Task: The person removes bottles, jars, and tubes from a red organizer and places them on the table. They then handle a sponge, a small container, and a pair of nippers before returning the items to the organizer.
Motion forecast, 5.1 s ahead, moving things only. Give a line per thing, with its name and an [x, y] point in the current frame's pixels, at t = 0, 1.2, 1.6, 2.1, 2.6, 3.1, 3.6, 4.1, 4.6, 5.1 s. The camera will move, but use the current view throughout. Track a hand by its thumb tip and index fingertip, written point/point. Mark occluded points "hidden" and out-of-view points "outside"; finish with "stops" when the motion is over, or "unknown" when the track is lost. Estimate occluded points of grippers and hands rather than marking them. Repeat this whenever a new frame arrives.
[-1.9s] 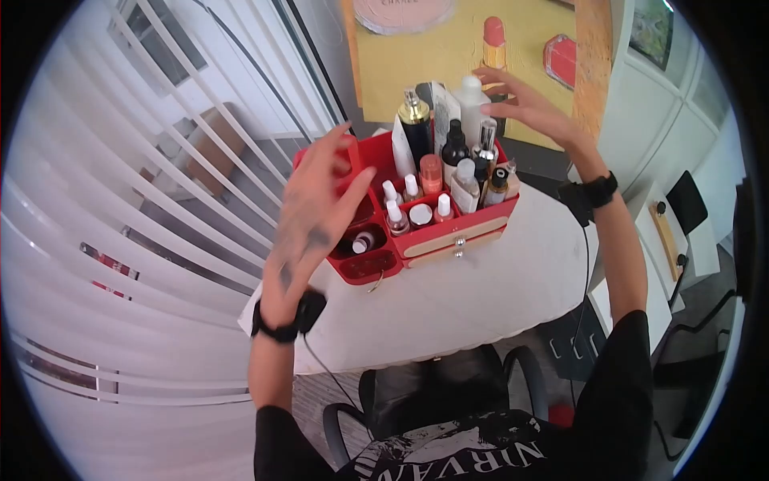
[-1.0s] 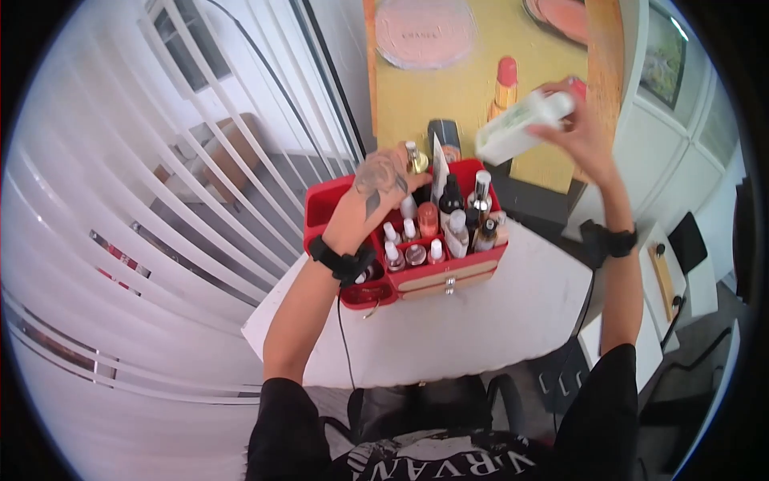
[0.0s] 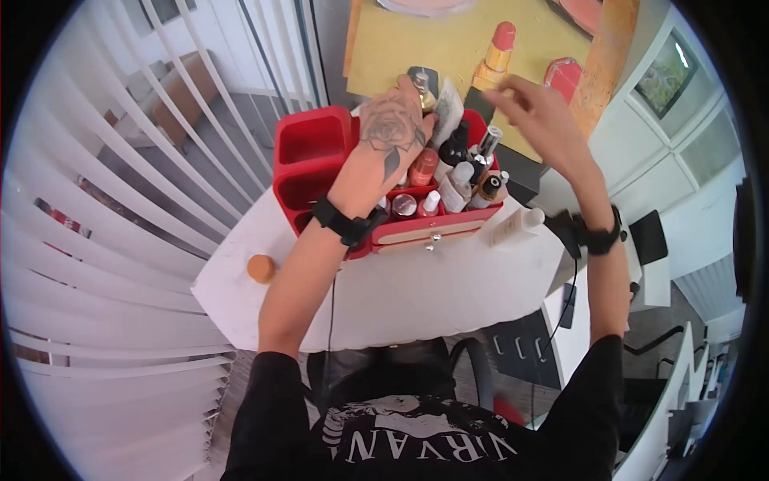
black bottle with gold pump: [424, 102] [206, 280] [222, 277] [218, 280] stops
slim white sunscreen tube: hidden [228, 313] [238, 308] [235, 311] [218, 308] [210, 309] stops
wide white tube with printed text: [448, 112] [503, 272] [486, 266] [487, 269] stops
small clear spray bottle: [381, 210] [381, 210] [381, 210] [381, 210] [381, 210] [381, 210] [380, 208] [378, 205] [303, 304] [300, 300]
small yellow spray bottle: [401, 177] [401, 177] [401, 177] [401, 177] [401, 177] [401, 177] [397, 175] [394, 173] [390, 171] [326, 287]
small pink spray bottle: [429, 204] [429, 204] [429, 204] [429, 204] [429, 204] [429, 204] [424, 205] [418, 206] [412, 206] [347, 316]
left hand: [434, 121]/[408, 101] [215, 285]/[193, 272] [229, 290]/[206, 267] [221, 297]/[201, 275] [211, 300]/[187, 275] [193, 306]/[178, 286] [381, 197]/[383, 175] [373, 182]/[373, 167] [302, 292]/[298, 282] [303, 289]/[299, 269]
right hand: [489, 98]/[505, 106] [524, 255]/[532, 264] [499, 252]/[507, 251] [503, 259]/[510, 256] [503, 260]/[513, 264] [521, 243]/[527, 237] [416, 199]/[406, 176] [416, 203]/[405, 188] [412, 188]/[394, 172] [346, 290]/[333, 283]

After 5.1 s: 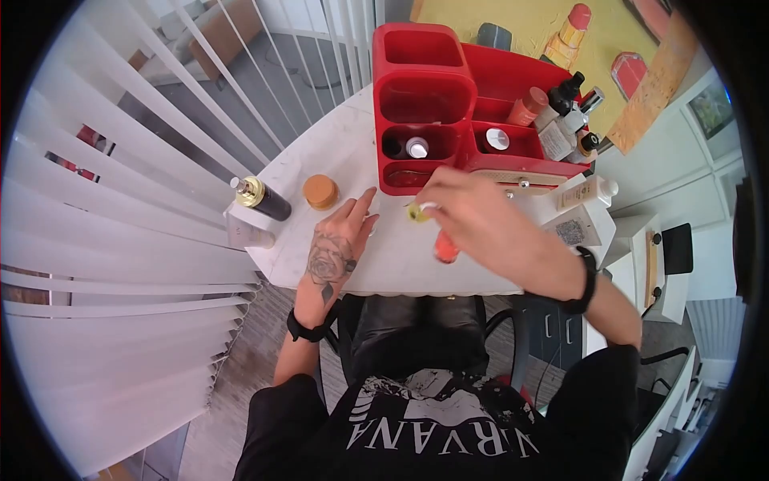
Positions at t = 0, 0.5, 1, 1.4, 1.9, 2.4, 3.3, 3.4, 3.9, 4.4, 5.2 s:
small yellow spray bottle: [418, 212] [370, 197] [391, 198] hidden hidden hidden [398, 200] stops
small pink spray bottle: [446, 247] hidden hidden hidden [400, 238] stops
dark bottle with black pump: [566, 94] [566, 94] [566, 94] [566, 94] [568, 78] [520, 215] [497, 198] stops
shiny silver bottle: [585, 106] [585, 106] [585, 106] [585, 106] [602, 107] [568, 239] [537, 209] stops
clear labeled bottle with white cap: [560, 135] [560, 135] [560, 135] [560, 135] [560, 135] [560, 135] [557, 131] [554, 130] [474, 242] [482, 232] [499, 225]
peach foundation bottle: [593, 149] [593, 149] [593, 149] [593, 149] [593, 149] [593, 149] [589, 153] [587, 150] [643, 204] [518, 249] [514, 235]
left hand: [373, 218]/[373, 193] [372, 227]/[370, 206] [368, 230]/[366, 209] [500, 166]/[499, 125] [584, 80]/[565, 60] [526, 224]/[532, 198] [568, 152]/[564, 114] [566, 150]/[562, 115] [492, 262]/[497, 222] [495, 252]/[501, 212] [511, 245]/[522, 212]
right hand: [446, 217]/[433, 205] [399, 219]/[382, 200] [392, 244]/[381, 220] [614, 147]/[625, 112] [617, 98]/[614, 86] [577, 248]/[579, 226] [600, 166]/[598, 136] [596, 162]/[593, 132] [648, 229]/[672, 196] [524, 265]/[530, 231] [537, 254]/[541, 229]

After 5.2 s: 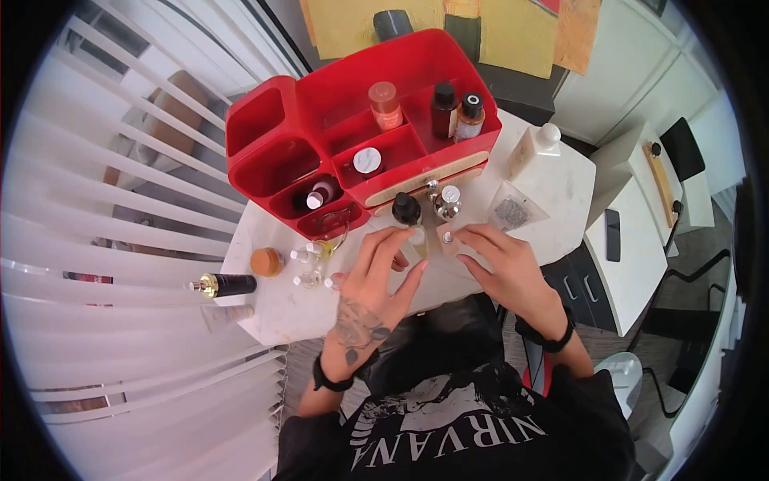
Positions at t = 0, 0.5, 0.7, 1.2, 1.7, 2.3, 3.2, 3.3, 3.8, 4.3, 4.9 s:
brown bottle with black cap: [443, 111] [443, 111] [445, 105] [366, 156] [417, 276] [425, 273] stops
amber oil bottle with black cap: [469, 117] [469, 117] [469, 117] [473, 114] [535, 192] [460, 275] stops
small jar with silver lid: [367, 161] [367, 161] [367, 161] [367, 161] [367, 161] [367, 161] [361, 201] [371, 243] [391, 264] stops
coral pink bottle: [384, 105] [384, 105] [384, 105] [384, 105] [384, 105] [384, 105] [381, 106] [377, 112] [502, 276] [492, 265] [495, 261]
pale pink bottle with white cap: [320, 195] [320, 195] [320, 195] [320, 195] [320, 195] [320, 195] [320, 195] [320, 195] [320, 195] [321, 195] [268, 230]
left hand: [417, 266]/[408, 233] [432, 116]/[440, 83] [454, 109]/[463, 82] [350, 177]/[333, 143] [414, 286]/[414, 268] [401, 267]/[390, 243] [372, 214]/[353, 214] [377, 255]/[362, 248] [389, 272]/[378, 248] [318, 214]/[312, 192] [251, 240]/[239, 228]
right hand: [465, 259]/[455, 233] [575, 473]/outside [566, 368]/[537, 345] [477, 112]/[468, 84] [563, 221]/[567, 197] [456, 292]/[456, 267] [385, 112]/[381, 96] [383, 107]/[380, 93] [526, 287]/[522, 259] [497, 283]/[495, 250] [516, 283]/[520, 245]

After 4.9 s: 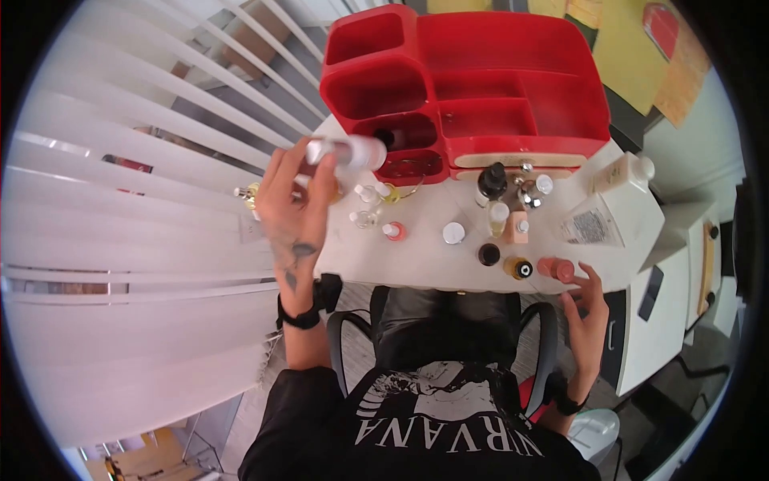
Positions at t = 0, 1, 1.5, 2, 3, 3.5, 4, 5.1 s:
pale pink bottle with white cap: [347, 153] [308, 223] stops
pink makeup brush with black base: [384, 137] [384, 137] hidden hidden [349, 212] [316, 258] [312, 250] [312, 247]
left hand: [327, 157]/[316, 140] [303, 223]/[284, 220] [400, 153]/[404, 133] [399, 169]/[403, 148] [333, 216]/[332, 203] [316, 272]/[303, 258] [325, 252]/[301, 238] [314, 272]/[300, 246]
right hand: [565, 299]/[583, 263] [584, 310]/[584, 298] [578, 306]/[578, 298] [567, 313]/[568, 305] [534, 335]/[531, 326] [427, 321]/[422, 315] [435, 307]/[431, 301] [432, 306]/[428, 299]

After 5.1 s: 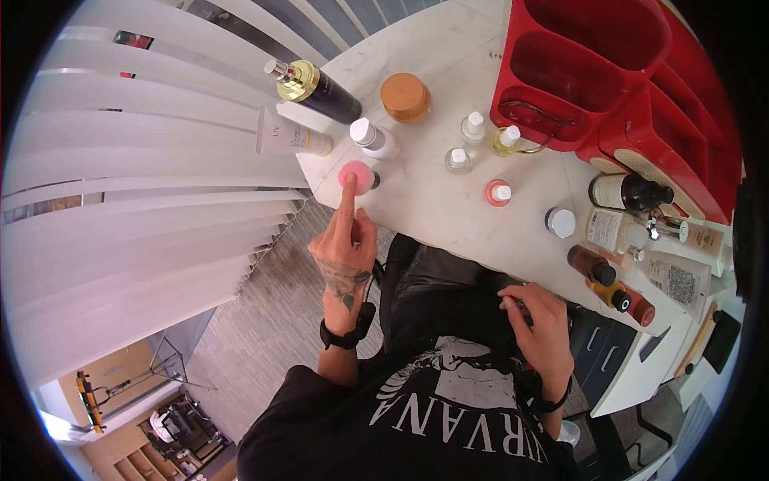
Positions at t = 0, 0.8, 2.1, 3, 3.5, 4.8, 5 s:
left hand: [356, 212]/[348, 173] [368, 209]/[364, 168] [363, 209]/[367, 167] [365, 214]/[364, 168] [402, 214]/[406, 204] [590, 206]/[599, 181] [513, 156]/[543, 180]

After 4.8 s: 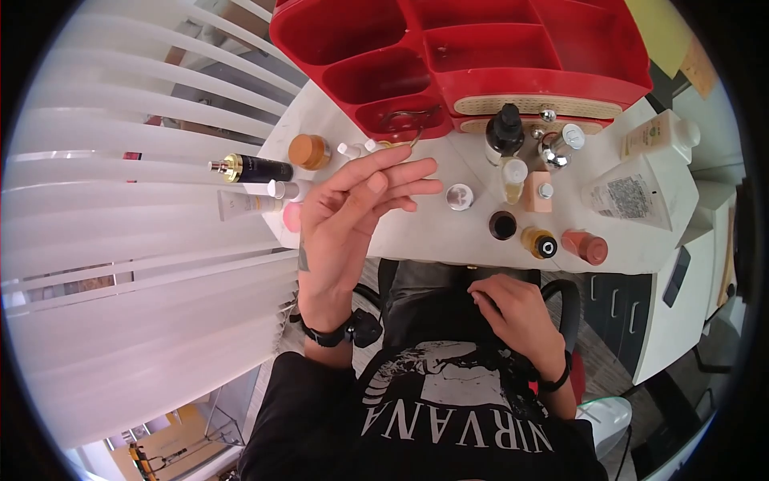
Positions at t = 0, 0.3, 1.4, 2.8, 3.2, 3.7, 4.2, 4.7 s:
gold metal nippers: [406, 126] [406, 126] [425, 154] [456, 163] stops
left hand: [372, 174]/[399, 149] [264, 181]/[290, 182] [438, 165]/[430, 154] [423, 390]/[436, 258] [402, 398]/[418, 266] [194, 387]/[147, 282] [434, 428]/[468, 339] [355, 336]/[373, 281]

